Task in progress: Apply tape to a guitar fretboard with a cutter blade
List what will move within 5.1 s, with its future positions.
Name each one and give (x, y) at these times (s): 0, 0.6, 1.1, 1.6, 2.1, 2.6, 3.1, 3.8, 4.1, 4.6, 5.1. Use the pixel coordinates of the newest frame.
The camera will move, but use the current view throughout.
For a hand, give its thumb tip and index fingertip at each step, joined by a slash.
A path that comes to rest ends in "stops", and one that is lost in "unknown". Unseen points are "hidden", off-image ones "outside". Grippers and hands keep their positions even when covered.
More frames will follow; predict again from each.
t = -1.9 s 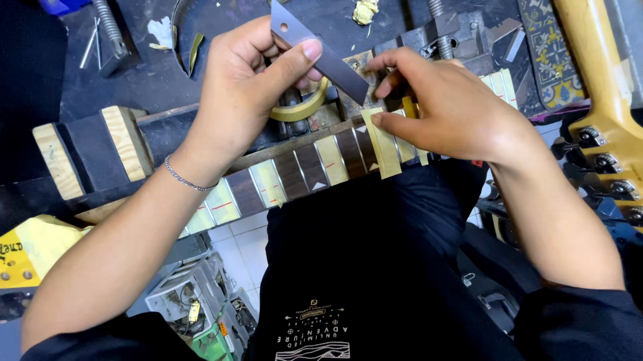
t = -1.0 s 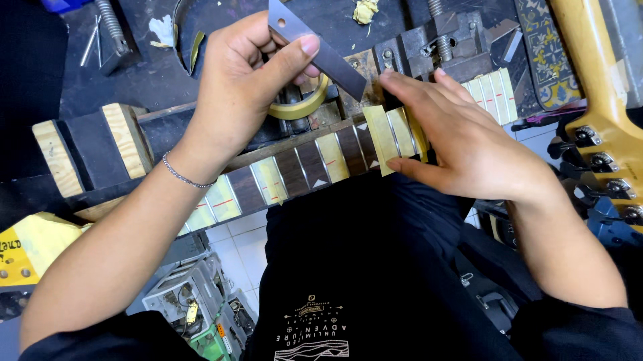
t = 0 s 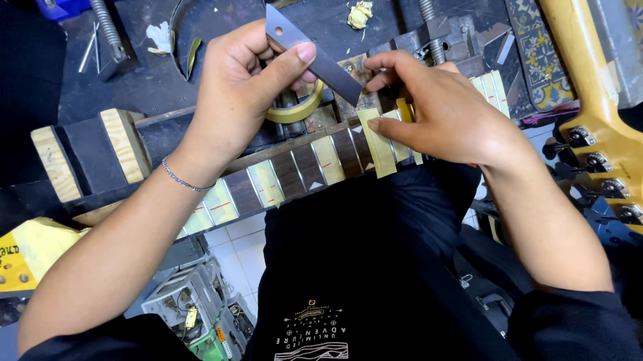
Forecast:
metal cutter blade: (314, 58) (318, 59) (374, 124) (406, 142) (394, 142) (394, 142) (394, 141) (401, 162) (405, 180) (406, 192) (407, 200)
left hand: (309, 49)/(309, 62) (311, 50)/(311, 64) (372, 129)/(376, 127) (358, 118)/(366, 87) (360, 126)/(372, 94) (360, 127)/(370, 95) (361, 126)/(370, 95) (360, 127)/(370, 97) (360, 128)/(370, 96) (360, 128)/(370, 96) (387, 169)/(373, 154)
right hand: (376, 126)/(370, 66) (385, 181)/(368, 86) (386, 151)/(383, 118) (408, 166)/(412, 125) (400, 166)/(400, 128) (401, 164)/(400, 127) (404, 163)/(399, 125) (410, 186)/(406, 149) (413, 206)/(409, 168) (414, 218)/(409, 178) (417, 223)/(411, 189)

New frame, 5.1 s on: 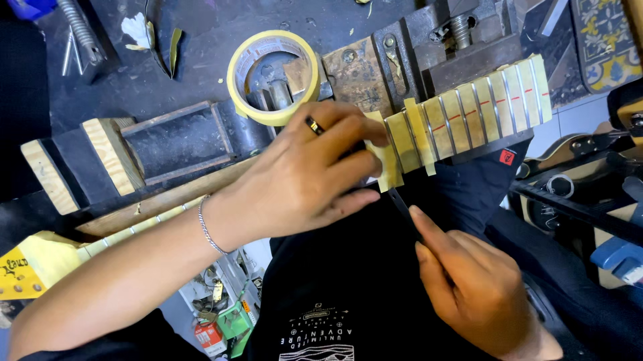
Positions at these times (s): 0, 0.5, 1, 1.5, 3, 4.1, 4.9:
metal cutter blade: (410, 221) (451, 219) (462, 214) (473, 209) hidden (572, 80) (572, 80)
narrow strip of masking tape: hidden (377, 136) (355, 115) (331, 86) (347, 96) (292, 148) (376, 165)
left hand: (383, 193)/(366, 177) (384, 165)/(378, 164) (348, 91)/(340, 93) (312, 54)/(307, 62) (332, 93)/(373, 79) (307, 124)/(329, 129) (351, 143)/(354, 131)
right hand: (421, 247)/(415, 209) (459, 240)/(457, 203) (466, 239)/(469, 199) (478, 235)/(484, 192) (418, 189)/(425, 121) (326, 131)/(317, 84) (436, 126)/(453, 141)

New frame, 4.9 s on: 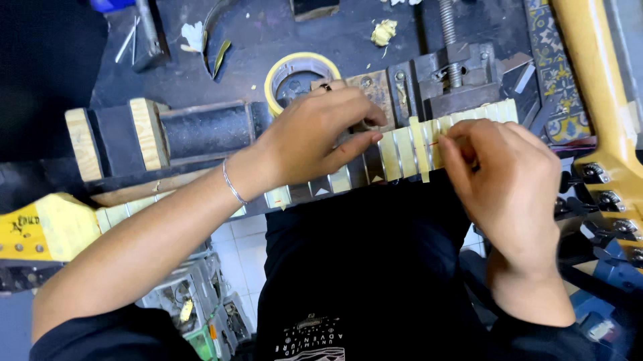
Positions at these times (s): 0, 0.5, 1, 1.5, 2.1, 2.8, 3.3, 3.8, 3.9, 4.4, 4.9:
roll of yellow masking tape: (303, 87) (303, 87) (303, 87) (303, 87) (303, 87) (307, 89) (418, 122) (399, 209) (399, 211) (388, 231) (397, 243)
narrow strip of masking tape: (405, 134) (424, 150) (423, 146) (419, 149) (418, 147) (413, 150) stops
wide strip of masking tape: hidden hidden hidden hidden hidden hidden hidden hidden hidden (374, 181) (376, 165)
left hand: (376, 136)/(378, 128) (435, 128)/(395, 145) (420, 130)/(405, 139) (409, 124)/(398, 128) (406, 126)/(398, 127) (324, 135)/(310, 114) (377, 142)/(387, 144) (383, 156)/(406, 146) (388, 184)/(402, 162) (378, 157)/(375, 158) (374, 126)/(371, 129)
right hand: (441, 135)/(454, 147) (425, 152)/(436, 167) (414, 159)/(429, 166) (418, 174)/(417, 175) (414, 183)/(414, 179) (421, 197)/(428, 194) (525, 241)/(502, 161) (393, 262)/(408, 243) (389, 258)/(399, 244) (386, 272)/(379, 269) (399, 254)/(386, 263)

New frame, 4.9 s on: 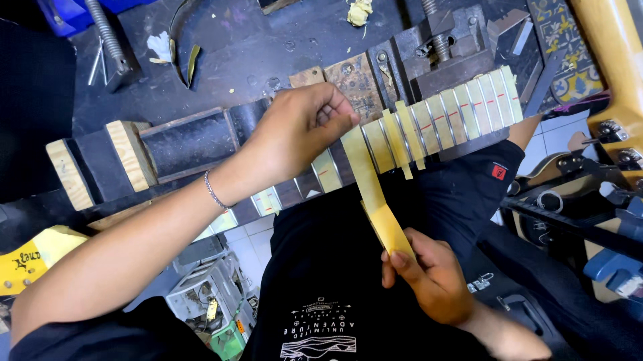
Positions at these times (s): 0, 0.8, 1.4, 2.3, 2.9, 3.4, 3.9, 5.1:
left hand: (352, 121)/(350, 125) (357, 118)/(355, 125) (356, 116)/(356, 123) (358, 116)/(355, 125) (358, 116)/(356, 126) (356, 117)/(356, 126) (364, 121)/(355, 126) (362, 153)/(356, 120)
right hand: (394, 253)/(383, 262) (397, 255)/(385, 261) (395, 257)/(384, 261) (398, 248)/(387, 271) (402, 250)/(391, 279) (398, 247)/(387, 265) (395, 248)/(388, 268) (391, 250)/(382, 261)

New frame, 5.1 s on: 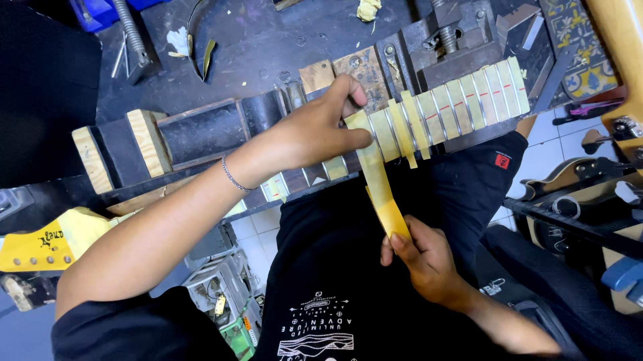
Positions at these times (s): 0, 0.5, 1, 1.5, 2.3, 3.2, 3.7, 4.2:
left hand: (366, 140)/(362, 110) (357, 116)/(364, 108) (362, 127)/(374, 105) (374, 164)/(377, 109) (358, 108)/(358, 114) (366, 133)/(355, 120) (364, 132)/(361, 73) (373, 218)/(390, 176)
right hand: (394, 237)/(386, 250) (393, 236)/(386, 250) (394, 238)/(385, 254) (393, 237)/(387, 249) (394, 236)/(389, 250) (392, 236)/(387, 250) (393, 236)/(385, 253) (396, 237)/(374, 241)

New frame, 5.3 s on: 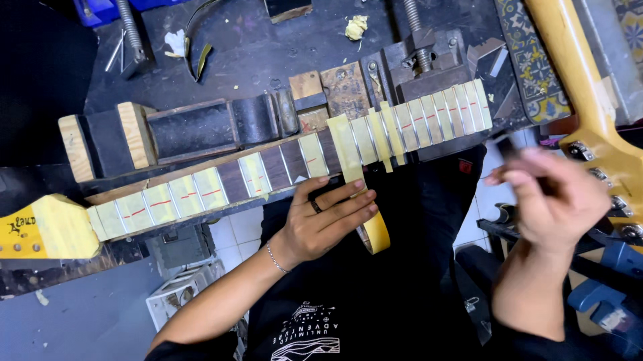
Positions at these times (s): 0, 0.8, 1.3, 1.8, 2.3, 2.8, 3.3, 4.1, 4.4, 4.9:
metal cutter blade: (514, 158) (360, 184) (366, 182) (368, 183) (365, 182) (432, 168) (314, 198) (294, 54) (296, 65) (293, 68)
roll of yellow masking tape: (373, 229) (365, 231) (365, 231) (369, 229) (375, 243) (200, 107) (197, 125) stops
left hand: (366, 205)/(376, 207) (358, 222)/(369, 213) (356, 221)/(369, 216) (366, 217)/(372, 215) (365, 228)/(378, 223) (164, 105)/(148, 113) (307, 192)/(290, 205) (284, 38)/(260, 62) (288, 51)/(262, 74) (285, 55)/(260, 77)
right hand: (508, 176)/(525, 153) (406, 173)/(372, 175) (413, 178)/(383, 174) (420, 172)/(383, 173) (415, 177)/(380, 174) (442, 180)/(447, 161) (337, 224)/(332, 187) (341, 145)/(350, 71) (336, 128)/(343, 66) (338, 133)/(340, 72)

